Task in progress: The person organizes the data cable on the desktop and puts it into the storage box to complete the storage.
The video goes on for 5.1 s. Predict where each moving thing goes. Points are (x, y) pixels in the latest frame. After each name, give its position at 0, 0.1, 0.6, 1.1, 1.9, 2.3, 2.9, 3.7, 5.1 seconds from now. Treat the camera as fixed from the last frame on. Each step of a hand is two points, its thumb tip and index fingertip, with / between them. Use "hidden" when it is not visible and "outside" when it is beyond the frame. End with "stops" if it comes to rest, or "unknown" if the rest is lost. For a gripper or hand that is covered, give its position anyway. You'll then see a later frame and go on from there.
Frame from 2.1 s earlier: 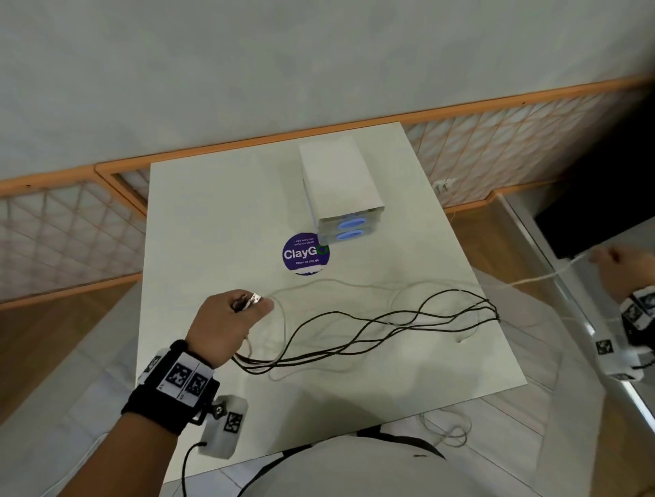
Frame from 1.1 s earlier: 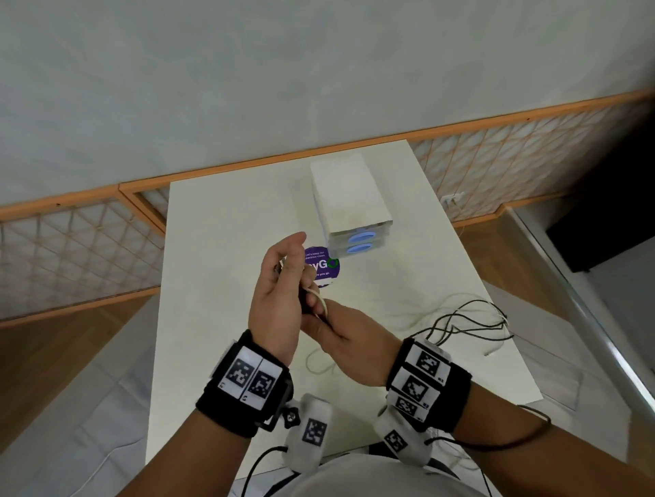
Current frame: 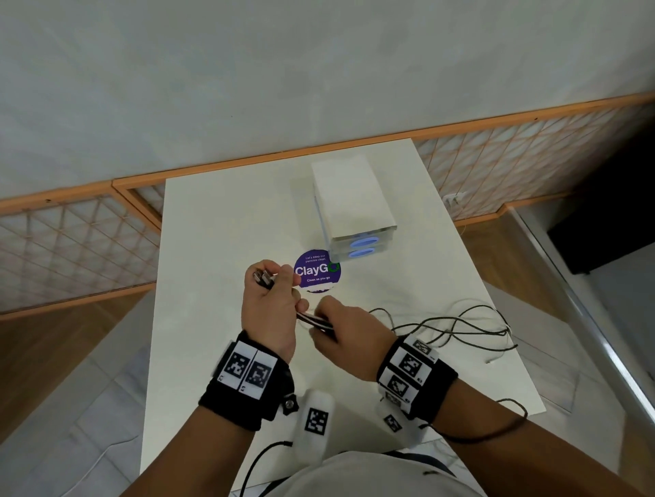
bundle of black and white data cables: (319, 323) (324, 325) (326, 322) (308, 301) (317, 202) (303, 189) (295, 189) (308, 256) (301, 236)
left hand: (284, 270)/(280, 271) (281, 263)/(275, 266) (306, 253)/(301, 254) (271, 258)/(262, 258) (299, 216)/(303, 224) (285, 147)/(317, 137) (328, 151)/(264, 135) (316, 155)/(284, 195) (336, 265)/(316, 254)
right hand: (313, 329)/(323, 323) (326, 333)/(340, 328) (308, 342)/(312, 294) (324, 315)/(339, 322) (329, 212)/(325, 207) (276, 223)/(280, 226) (282, 257)/(301, 266) (272, 274)/(303, 283) (337, 264)/(351, 274)

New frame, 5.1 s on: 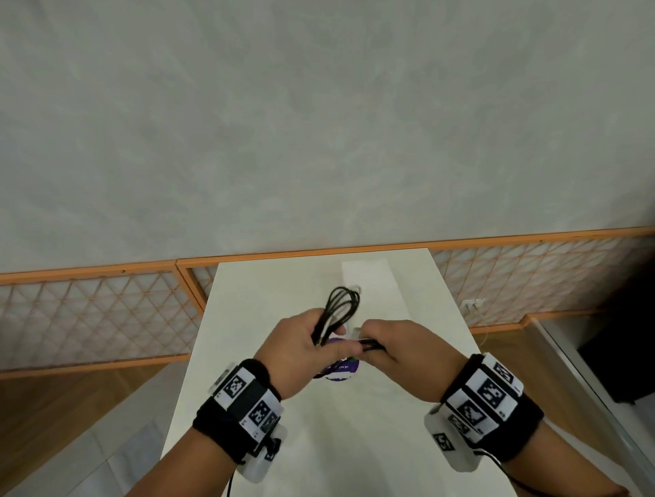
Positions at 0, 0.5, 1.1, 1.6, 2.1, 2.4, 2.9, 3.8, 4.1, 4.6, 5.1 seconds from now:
bundle of black and white data cables: (333, 320) (321, 317) (353, 328) (346, 329) (343, 357) (346, 346) (286, 295) (350, 346) (316, 320) (346, 329) (343, 322)
left hand: (358, 345)/(343, 335) (335, 326)/(327, 337) (375, 341)/(364, 332) (361, 359)/(358, 357) (357, 378)/(359, 391) (364, 353)/(350, 367) (315, 300)/(320, 295) (350, 366)/(342, 365) (332, 335)/(319, 367) (372, 344)/(359, 364) (357, 345)/(359, 330)
right hand: (358, 345)/(369, 355) (360, 333)/(372, 349) (360, 289)/(337, 284) (313, 301)/(310, 313) (331, 282)/(357, 324) (338, 266)/(359, 311) (300, 376)/(305, 346) (343, 362)/(334, 361) (366, 337)/(366, 355) (367, 285)/(350, 281) (312, 313)/(317, 321)

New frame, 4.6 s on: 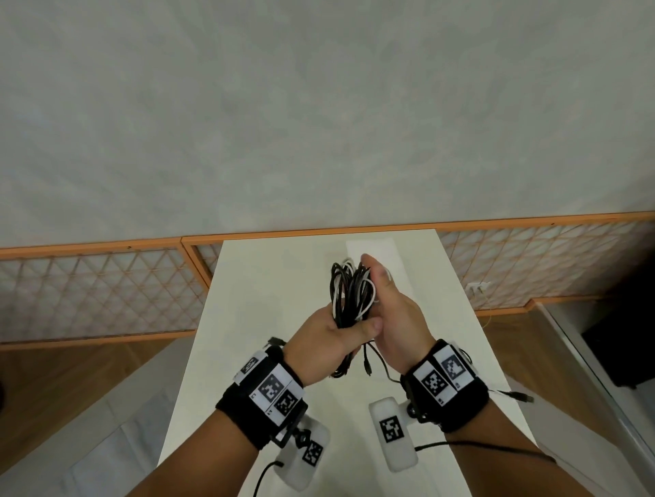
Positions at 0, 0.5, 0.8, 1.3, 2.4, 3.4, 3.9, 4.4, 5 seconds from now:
bundle of black and white data cables: (350, 305) (348, 298) (351, 291) (314, 275) (360, 307) (370, 281) (379, 286) (321, 252) (381, 327)
left hand: (377, 321)/(363, 339) (361, 322)/(364, 307) (375, 323)/(377, 326) (339, 280)/(341, 277) (368, 328)/(354, 334) (398, 311)/(400, 303) (401, 319)/(395, 326) (356, 256)/(353, 266) (401, 366)/(393, 350)
right hand: (373, 261)/(355, 258) (316, 288)/(321, 296) (316, 276)/(341, 304) (330, 329)/(334, 314) (365, 322)/(366, 315) (359, 247)/(352, 248) (356, 260)/(358, 263) (361, 340)/(362, 352) (398, 338)/(397, 349)

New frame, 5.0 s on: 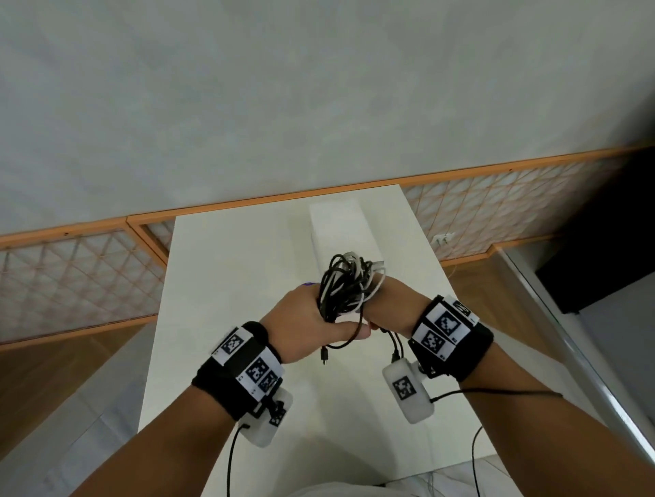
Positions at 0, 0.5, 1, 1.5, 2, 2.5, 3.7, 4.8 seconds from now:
bundle of black and white data cables: (345, 291) (330, 295) (294, 271) (326, 279) (325, 270) (324, 262) (237, 241) (302, 286)
left hand: (367, 328)/(358, 313) (354, 337)/(331, 337) (318, 293)/(316, 313) (351, 314)/(339, 318) (346, 308)/(344, 296) (346, 295)/(345, 284) (279, 259)/(276, 267) (334, 304)/(325, 321)
right hand: (363, 299)/(362, 311) (340, 325)/(333, 327) (339, 280)/(341, 296) (313, 273)/(324, 267) (299, 274)/(329, 242) (293, 248)/(301, 240) (349, 298)/(341, 313) (336, 229)/(308, 241)

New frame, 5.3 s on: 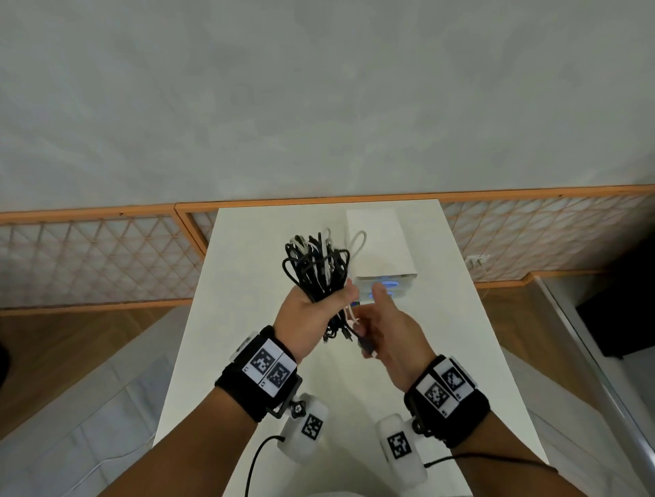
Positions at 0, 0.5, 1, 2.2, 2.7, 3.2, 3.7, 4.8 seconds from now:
bundle of black and white data cables: (322, 279) (331, 295) (382, 297) (403, 341) (371, 309) (362, 334) (335, 353) (365, 280)
clear plastic drawer with blue handle: (386, 294) (386, 294) (386, 294) (386, 294) (386, 294) (386, 294) (383, 291) (388, 314)
left hand: (352, 286)/(352, 287) (361, 307)/(359, 321) (381, 320)/(386, 302) (419, 361)/(416, 372) (390, 323)/(386, 332) (381, 333)/(383, 344) (356, 355)/(355, 364) (373, 290)/(364, 299)
right hand: (372, 286)/(348, 322) (363, 297)/(360, 290) (358, 281)/(364, 284) (382, 321)/(392, 327) (387, 315)/(381, 332) (391, 320)/(377, 353) (383, 290)/(380, 297) (396, 336)/(380, 343)

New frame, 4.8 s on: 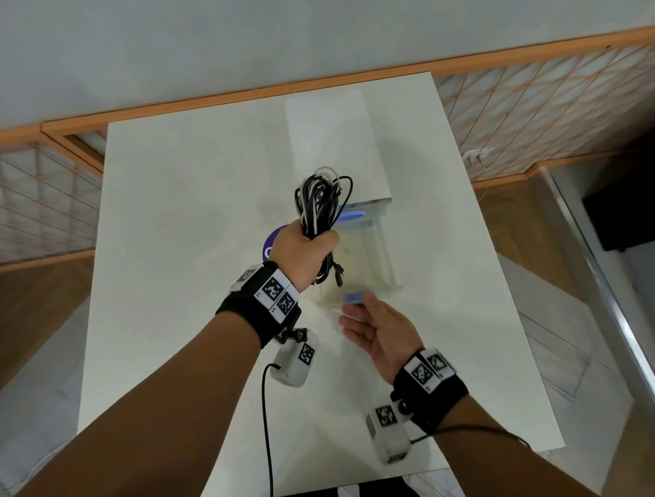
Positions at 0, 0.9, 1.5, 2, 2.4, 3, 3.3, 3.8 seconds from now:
bundle of black and white data cables: (320, 217) (361, 252) (364, 255) (354, 255) (349, 258) (359, 264) (358, 263) (349, 265)
clear plastic drawer with blue handle: (355, 266) (369, 278) (367, 277) (364, 280) (360, 279) (362, 281) (360, 281) (353, 279)
left hand: (330, 236)/(319, 249) (373, 270)/(348, 269) (385, 287)/(359, 242) (377, 287)/(378, 250) (380, 276)/(370, 240) (371, 289)/(343, 243) (371, 270)/(362, 257) (313, 228)/(334, 208)
right hand: (368, 292)/(348, 301) (369, 320)/(353, 323) (361, 322)/(348, 326) (362, 319)/(351, 324) (357, 321)/(347, 325) (354, 318)/(343, 324) (357, 320)/(344, 325) (361, 299)/(339, 316)

